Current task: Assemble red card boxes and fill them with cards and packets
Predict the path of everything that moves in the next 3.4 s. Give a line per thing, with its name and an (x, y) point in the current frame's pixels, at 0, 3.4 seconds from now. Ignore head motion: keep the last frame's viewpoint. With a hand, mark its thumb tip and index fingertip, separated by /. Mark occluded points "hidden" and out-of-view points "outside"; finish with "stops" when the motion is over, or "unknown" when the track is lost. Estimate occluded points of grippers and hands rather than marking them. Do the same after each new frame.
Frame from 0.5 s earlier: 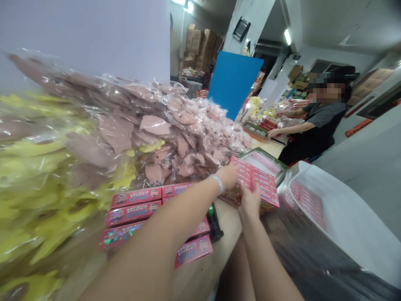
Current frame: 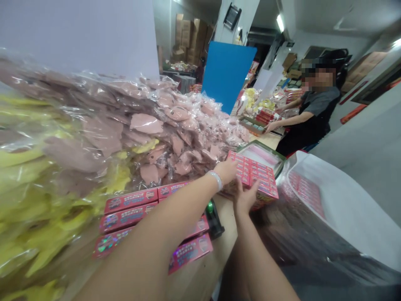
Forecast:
right hand: (239, 178)/(259, 179) outside

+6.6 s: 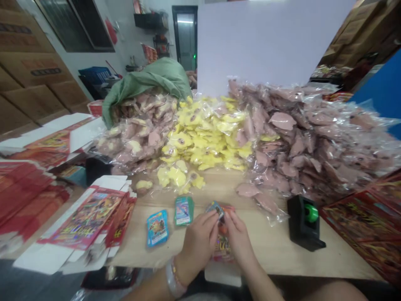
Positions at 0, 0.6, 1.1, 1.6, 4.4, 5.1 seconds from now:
blue card: (215, 211) (265, 235) (270, 236) (255, 218) (253, 188) (238, 217)
pink and yellow toy packet: (143, 186) (143, 186) (143, 186) (143, 186) (156, 183) (231, 215)
left hand: (217, 223)/(224, 214) (237, 239)/(259, 219) (242, 265)/(261, 221) (180, 215)/(185, 203) (162, 182)/(160, 180) (236, 226)/(238, 216)
right hand: (223, 212)/(215, 212) (273, 230)/(265, 229) (277, 239)/(265, 238) (257, 218)/(251, 212) (251, 192)/(251, 192) (245, 204)/(220, 209)

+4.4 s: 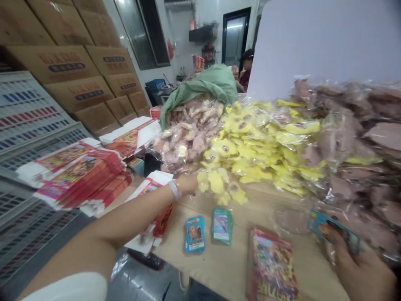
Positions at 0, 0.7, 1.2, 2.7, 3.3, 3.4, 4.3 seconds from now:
red card box: (273, 268) (273, 268) (285, 292) outside outside outside outside
blue card: (333, 232) (312, 272) outside hidden hidden hidden hidden
pink and yellow toy packet: (195, 186) (293, 258) outside hidden hidden hidden hidden
left hand: (204, 188)/(203, 185) (308, 283)/(310, 267) (260, 287)/outside outside outside outside outside
right hand: (326, 235)/(323, 232) (330, 257)/(280, 246) outside outside outside outside outside

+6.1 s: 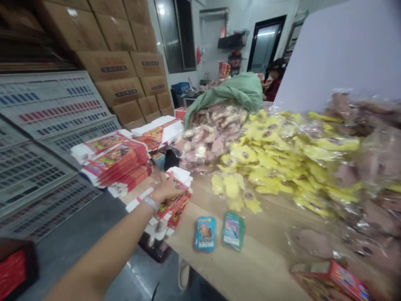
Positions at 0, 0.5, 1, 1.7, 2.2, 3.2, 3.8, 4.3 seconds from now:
red card box: (164, 194) (231, 248) hidden outside hidden outside outside outside

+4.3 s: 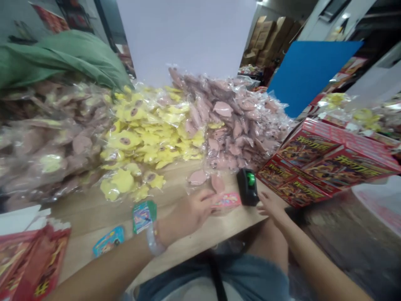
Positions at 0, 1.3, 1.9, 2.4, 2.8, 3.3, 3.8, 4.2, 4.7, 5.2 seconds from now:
red card box: (222, 206) (193, 221) (191, 209) (191, 209) (191, 209) (191, 209) (191, 209) (195, 223) (200, 207) (226, 249)
blue and orange card: (108, 242) (108, 242) (97, 255) (96, 258) (92, 251) (110, 211) (169, 207) (261, 243) (244, 238) hidden
green card: (143, 216) (143, 216) (137, 218) (136, 220) (112, 238) hidden hidden hidden hidden hidden
pink toy packet: hidden hidden hidden hidden hidden (16, 166) (183, 191) (244, 218) (223, 226) hidden
left hand: (211, 210)/(224, 196) (147, 217)/(152, 197) (109, 267)/(119, 244) (98, 270)/(113, 247) (113, 240)/(114, 230) (42, 169)/(49, 158) (166, 195)/(175, 197) (192, 239)/(214, 221) (209, 236)/(226, 205) (235, 246)/(228, 203)

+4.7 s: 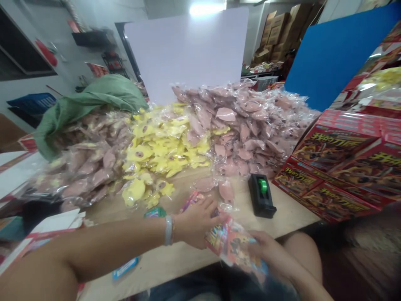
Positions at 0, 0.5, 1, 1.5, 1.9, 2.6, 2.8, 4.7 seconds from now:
red card box: (204, 216) (222, 264) (237, 296) (227, 300) (225, 300) outside (221, 219) hidden
left hand: (210, 248)/(228, 214) (226, 261)/(223, 213) (219, 276)/(218, 260) (224, 282)/(212, 229) (218, 288)/(211, 234) (212, 268)/(223, 254) (210, 224)/(220, 210) unknown
right hand: (241, 241)/(239, 241) (230, 243)/(226, 246) (249, 251)/(231, 242) (223, 262)/(214, 251) (216, 285)/(202, 260) (250, 270)/(238, 257) (268, 201)/(270, 200) unknown

